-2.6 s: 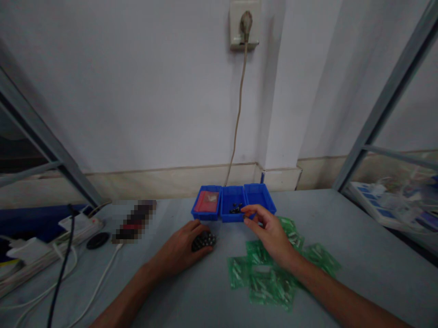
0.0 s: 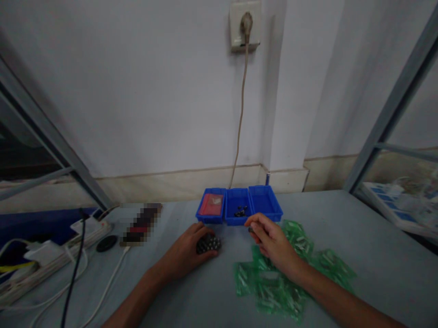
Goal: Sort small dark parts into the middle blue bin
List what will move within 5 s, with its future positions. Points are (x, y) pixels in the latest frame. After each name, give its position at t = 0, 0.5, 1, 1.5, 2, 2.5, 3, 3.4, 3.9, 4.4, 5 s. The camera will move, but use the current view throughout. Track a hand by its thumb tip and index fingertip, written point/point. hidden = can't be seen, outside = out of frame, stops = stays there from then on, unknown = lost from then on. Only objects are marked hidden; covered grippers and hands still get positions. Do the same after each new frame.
small dark metal part: (250, 229) (254, 221) (258, 222) (252, 225) (254, 224) (254, 228) (250, 227) (243, 236) (246, 230) (248, 238) (251, 230)
left hand: (216, 253)/(215, 237) (216, 253)/(216, 237) (215, 253)/(216, 238) (215, 253)/(215, 239) (216, 253)/(215, 238) (217, 252)/(214, 238) (218, 251)/(212, 239) (218, 261)/(213, 228) (219, 260)/(214, 230) stops
right hand: (250, 222)/(245, 228) (252, 221)/(250, 217) (257, 215)/(253, 218) (250, 224)/(253, 218) (251, 221)/(254, 217) (252, 219)/(250, 223) (249, 228)/(249, 217) (241, 237)/(241, 235) (246, 227)/(243, 225) (241, 240)/(248, 238) (247, 223)/(251, 241)

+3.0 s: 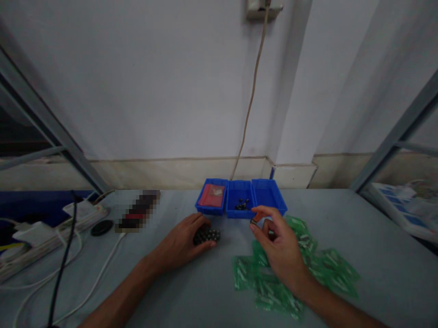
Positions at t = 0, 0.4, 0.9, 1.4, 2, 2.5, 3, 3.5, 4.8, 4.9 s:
small dark metal part: (253, 222) (245, 231) (249, 225) (250, 233) (254, 225) (249, 231) (251, 227) (250, 232) (257, 225) (259, 225)
left hand: (217, 244)/(211, 231) (216, 254)/(212, 220) (217, 253)/(213, 221) (217, 254)/(214, 222) (217, 254)/(213, 225) (216, 253)/(214, 224) stops
right hand: (252, 223)/(252, 212) (244, 231)/(243, 230) (249, 221)/(245, 219) (242, 234)/(250, 233) (250, 218)/(253, 236) (248, 233)/(245, 233) (249, 220)/(243, 222) (243, 236)/(248, 233) (256, 215)/(255, 233) (257, 212)/(257, 231)

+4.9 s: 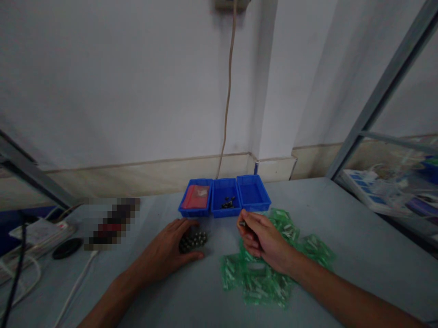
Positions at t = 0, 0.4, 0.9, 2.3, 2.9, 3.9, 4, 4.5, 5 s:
small dark metal part: (243, 223) (240, 222) (238, 227) (237, 222) (227, 238) hidden hidden (218, 245) (233, 227)
left hand: (203, 254)/(200, 226) (203, 254)/(199, 226) (203, 255)/(199, 226) (203, 254)/(199, 227) (203, 256)/(200, 228) (204, 254)/(200, 232) (204, 252)/(201, 234) stops
right hand: (240, 210)/(242, 230) (238, 213)/(241, 228) (228, 232)/(239, 229) (235, 218)/(238, 224) (226, 240)/(225, 239) (223, 251)/(211, 234) (219, 257)/(206, 239) (221, 251)/(215, 246) (234, 229)/(234, 228)

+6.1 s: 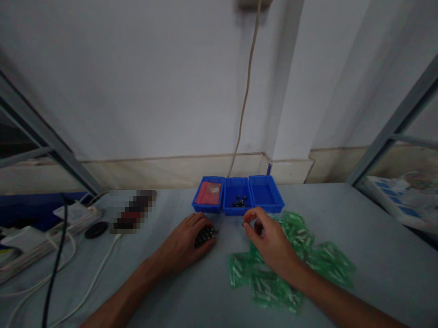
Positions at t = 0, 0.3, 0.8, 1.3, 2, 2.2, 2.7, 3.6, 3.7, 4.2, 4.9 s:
small dark metal part: (244, 224) (245, 221) (246, 220) (247, 218) (251, 216) (252, 214) (263, 218) stops
right hand: (247, 225)/(245, 223) (247, 222)/(244, 221) (248, 218)/(245, 219) (249, 217)/(246, 218) (252, 212)/(248, 215) (254, 210)/(251, 215) (261, 202)/(261, 221) (262, 201)/(266, 223) (262, 201)/(266, 223) stops

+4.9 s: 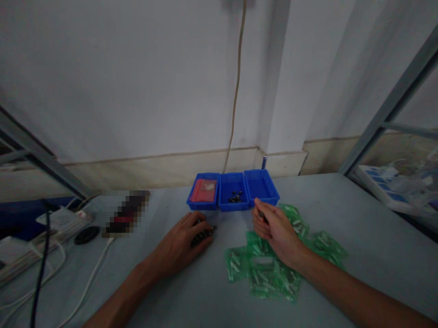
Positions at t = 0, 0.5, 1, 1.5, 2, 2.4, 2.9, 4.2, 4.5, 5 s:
small dark metal part: (261, 214) (259, 216) (259, 217) (257, 218) (254, 215) (256, 213) (244, 212) (244, 216) stops
left hand: (210, 238)/(213, 236) (209, 239)/(210, 226) (210, 235)/(211, 230) (210, 234)/(211, 231) (210, 237)/(212, 230) (211, 239)/(211, 230) (212, 239)/(211, 230) (210, 238)/(216, 225) (211, 238)/(216, 226) (214, 243)/(219, 228)
right hand: (254, 199)/(259, 220) (253, 200)/(258, 220) (252, 201)/(256, 220) (252, 203)/(257, 221) (251, 203)/(254, 220) (253, 200)/(253, 216) (241, 215)/(244, 212) (243, 212)/(243, 211) (242, 212)/(241, 214) (243, 210)/(241, 215)

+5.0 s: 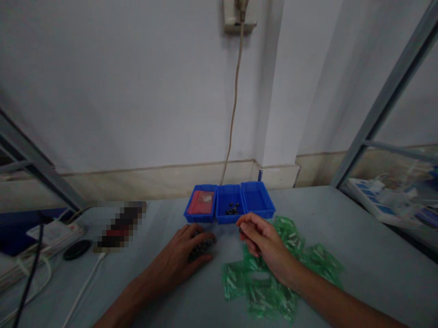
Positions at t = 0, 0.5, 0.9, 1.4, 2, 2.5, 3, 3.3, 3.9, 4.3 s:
left hand: (211, 255)/(217, 240) (210, 256)/(215, 226) (206, 256)/(207, 238) (198, 255)/(203, 242) (192, 257)/(199, 244) (195, 255)/(199, 248) (197, 254)/(200, 251) (198, 252)/(200, 251) (200, 251)/(201, 244) (204, 255)/(204, 240)

